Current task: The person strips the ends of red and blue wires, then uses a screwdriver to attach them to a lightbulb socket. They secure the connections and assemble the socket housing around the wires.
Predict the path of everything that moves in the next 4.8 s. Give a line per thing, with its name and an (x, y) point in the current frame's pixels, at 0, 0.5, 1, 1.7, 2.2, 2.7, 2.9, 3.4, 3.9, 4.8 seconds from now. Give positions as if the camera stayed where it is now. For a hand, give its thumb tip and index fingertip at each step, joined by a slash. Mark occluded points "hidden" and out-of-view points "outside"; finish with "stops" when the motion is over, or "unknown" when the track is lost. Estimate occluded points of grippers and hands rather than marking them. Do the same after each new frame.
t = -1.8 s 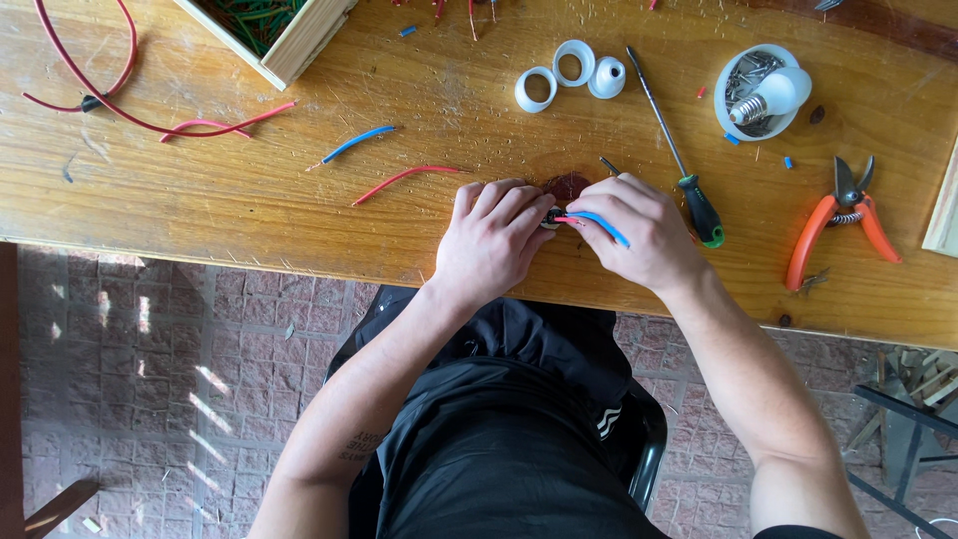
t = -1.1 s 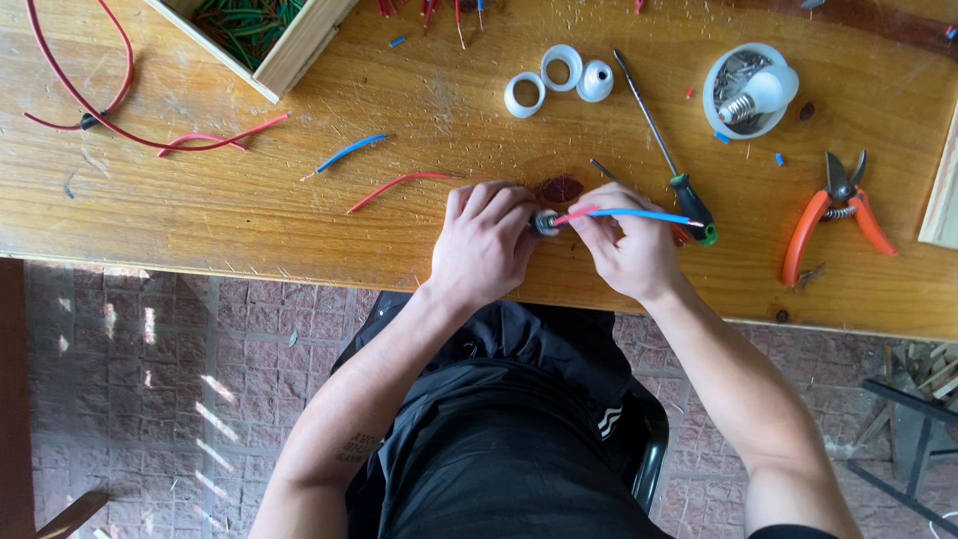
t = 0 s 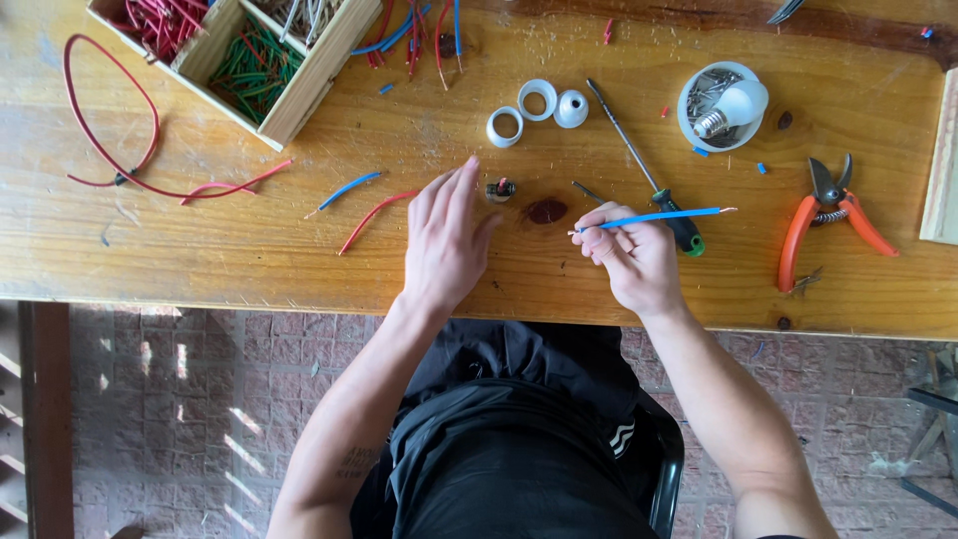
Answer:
blue wire with stripped ends: (656, 217) (630, 224) (645, 235) (615, 246) (618, 279) (635, 272) (634, 270) (640, 296) (580, 237) (445, 265)
orange-handled cutters: (829, 213) (829, 213) (829, 213) (829, 213) (829, 213) (829, 213) (829, 213) (829, 213) (829, 213) (524, 333)
left hand: (500, 211)/(474, 161) (558, 259)/(556, 254) (562, 259)/(564, 264) (545, 255)/(543, 254) (543, 265)/(547, 271) (571, 271)/(572, 265) (565, 258)/(563, 259) (560, 251)/(576, 266) (584, 241)/(588, 255) (441, 274)/(450, 262)
right hand: (587, 229)/(581, 228) (561, 251)/(556, 251) (582, 248)/(571, 247) (570, 243)/(552, 241) (582, 275)/(568, 259) (598, 272)/(578, 256) (600, 266)/(580, 252) (612, 277)/(613, 260) (773, 234)/(871, 202) (519, 354)/(496, 342)

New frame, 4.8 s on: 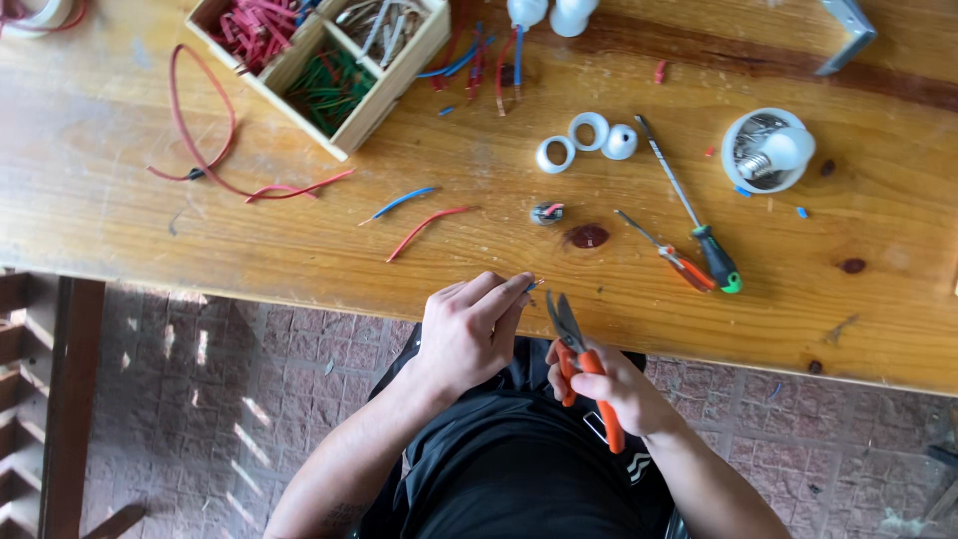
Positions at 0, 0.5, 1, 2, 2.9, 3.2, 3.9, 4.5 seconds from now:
blue wire with stripped ends: (527, 286) (437, 261) (416, 253) (340, 235) (433, 264) (551, 293) (619, 329) (595, 302)
orange-handled cutters: (582, 364) (499, 325) (476, 304) (424, 273) (709, 279) (917, 273) (867, 282) (867, 282)
left hand: (522, 294)/(532, 284) (430, 269)/(435, 265) (409, 259)/(416, 261) (332, 243)/(341, 245) (425, 269)/(435, 265) (550, 297)/(556, 297) (661, 352)/(662, 345) (651, 332)/(638, 335)
right hand: (574, 384)/(548, 366) (479, 351)/(478, 343) (456, 326)/(457, 327) (401, 287)/(407, 305) (679, 319)/(720, 271) (869, 268)/outside (676, 349)/(675, 347) (658, 323)/(658, 325)

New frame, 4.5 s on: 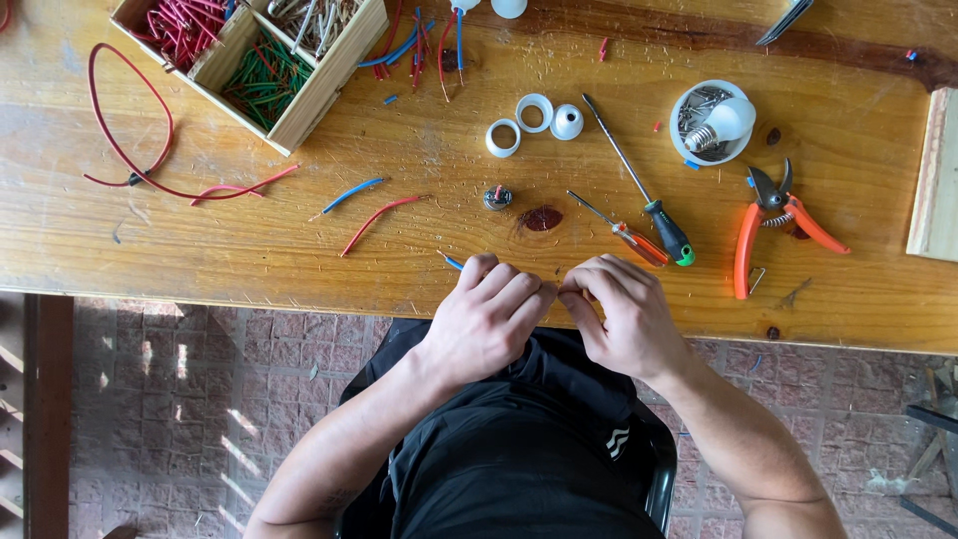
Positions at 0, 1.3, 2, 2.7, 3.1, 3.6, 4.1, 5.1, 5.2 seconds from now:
blue wire with stripped ends: (494, 279) (617, 225) (582, 195) (579, 208) (590, 209) (594, 214) (574, 225) (563, 247) (560, 246)
socket core with red wire: (497, 199) (497, 199) (524, 215) (538, 218) (537, 215) (532, 220) stops
left hand: (544, 299)/(540, 304) (525, 336)/(507, 343) (536, 226)/(529, 202) (543, 230)/(540, 209) (545, 225)/(538, 205) (545, 233)/(535, 209) (542, 232)/(530, 208) (543, 239)/(538, 203) (539, 237)/(534, 215)
right hand: (560, 288)/(563, 291) (614, 234)/(600, 235) (568, 192)/(577, 185) (562, 204)/(562, 198) (555, 206)/(555, 200) (547, 205)/(548, 205) (537, 210)/(531, 207) (597, 229)/(613, 203) (601, 245)/(620, 213)

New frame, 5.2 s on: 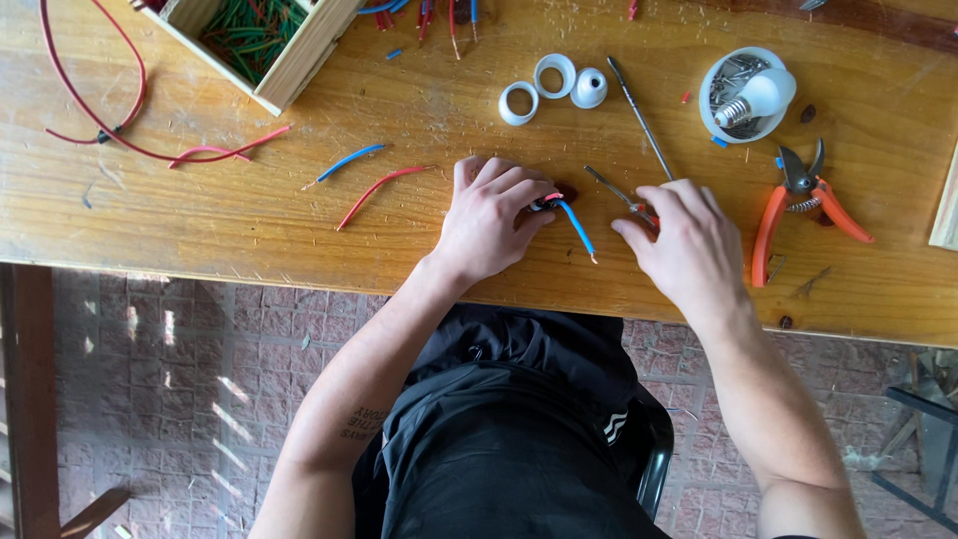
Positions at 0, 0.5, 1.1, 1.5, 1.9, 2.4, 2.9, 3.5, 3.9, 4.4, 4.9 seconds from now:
small orange screwdriver: (639, 208) (645, 217) (626, 209) (625, 212) (625, 202) (629, 218) (614, 212) (623, 224) (622, 222) (615, 220) (620, 233)
right hand: (618, 226)/(641, 192) (633, 225)/(627, 215) (620, 221)/(615, 212) (619, 227)/(615, 207) (615, 212)/(604, 208) (614, 249)/(616, 214) (610, 223)/(603, 234) (609, 208)/(604, 239) (605, 218)/(609, 240) (599, 233)/(603, 228) (590, 214)/(593, 257)

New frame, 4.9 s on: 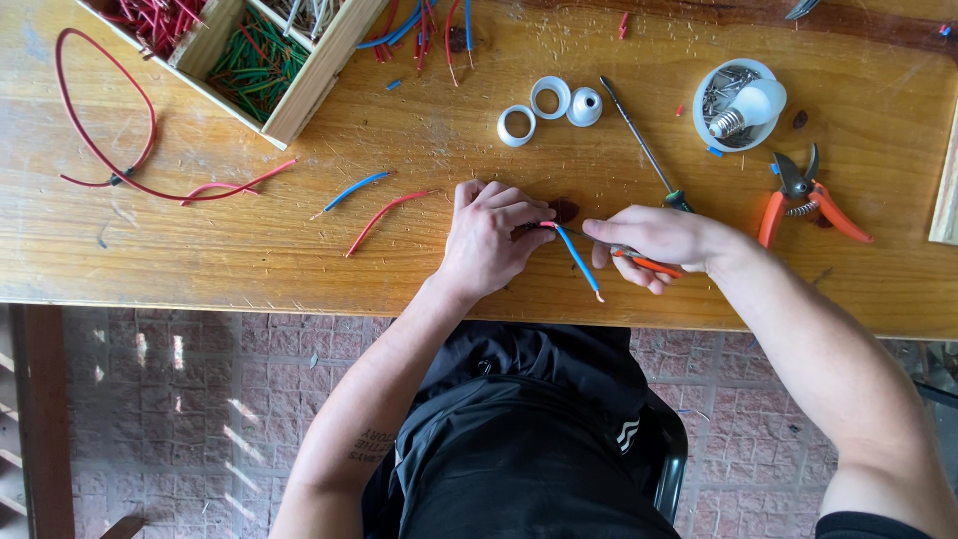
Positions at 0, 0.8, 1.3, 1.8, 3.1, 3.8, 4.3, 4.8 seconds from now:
blue wire with stripped ends: (578, 259) (584, 256) (584, 258) (579, 259) (581, 254) (584, 264) (564, 222) (546, 243)
small orange screwdriver: (624, 252) (638, 233) (627, 235) (629, 229) (625, 252) (620, 234) stops
right hand: (593, 231)/(598, 273) (640, 245)/(635, 214) (630, 248)/(619, 218) (625, 237)/(622, 225) (606, 238)/(599, 264) (557, 239)/(552, 225) (547, 227)/(550, 226) (597, 152)/(596, 111)

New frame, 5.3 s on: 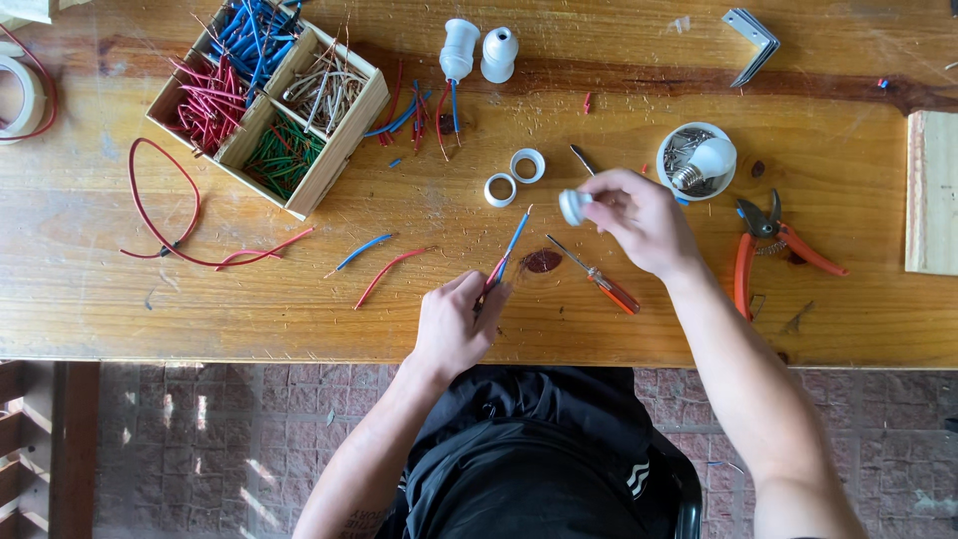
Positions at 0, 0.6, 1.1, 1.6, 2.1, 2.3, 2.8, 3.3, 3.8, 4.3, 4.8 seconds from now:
blue wire with stripped ends: (513, 243) (531, 248) (578, 245) (616, 246) (574, 235) (591, 240) (623, 230) (600, 355) (526, 314) (534, 327) (536, 323)
socket core with red wire: (482, 296) (491, 297) (519, 297) (508, 282) (532, 294) (529, 292) (529, 246) stops
orange-handled cutters: (769, 243) (769, 243) (769, 243) (769, 243) (769, 243) (769, 243) (769, 243) (769, 243) (769, 243) (822, 261) (580, 382)
white domed socket cap: (575, 207) (577, 228) stops
left hand: (501, 289)/(491, 306) (501, 294)/(510, 306) (532, 305)/(534, 290) (524, 300)/(520, 252) (500, 294)/(533, 289) (530, 301)/(529, 278) (539, 261)/(514, 233) (572, 336)/(588, 317) (512, 326)/(511, 323) (527, 333)/(522, 335) (527, 331)/(530, 320)
right hand: (584, 209)/(582, 194) (577, 231)/(577, 218) (564, 257)/(552, 261) (606, 259)/(597, 278) (568, 243)/(557, 250) (584, 247)/(573, 252) (617, 235)/(605, 239) (575, 330)/(569, 350) (693, 267)/(760, 226) (815, 289)/(823, 278) (572, 431)/(556, 386)

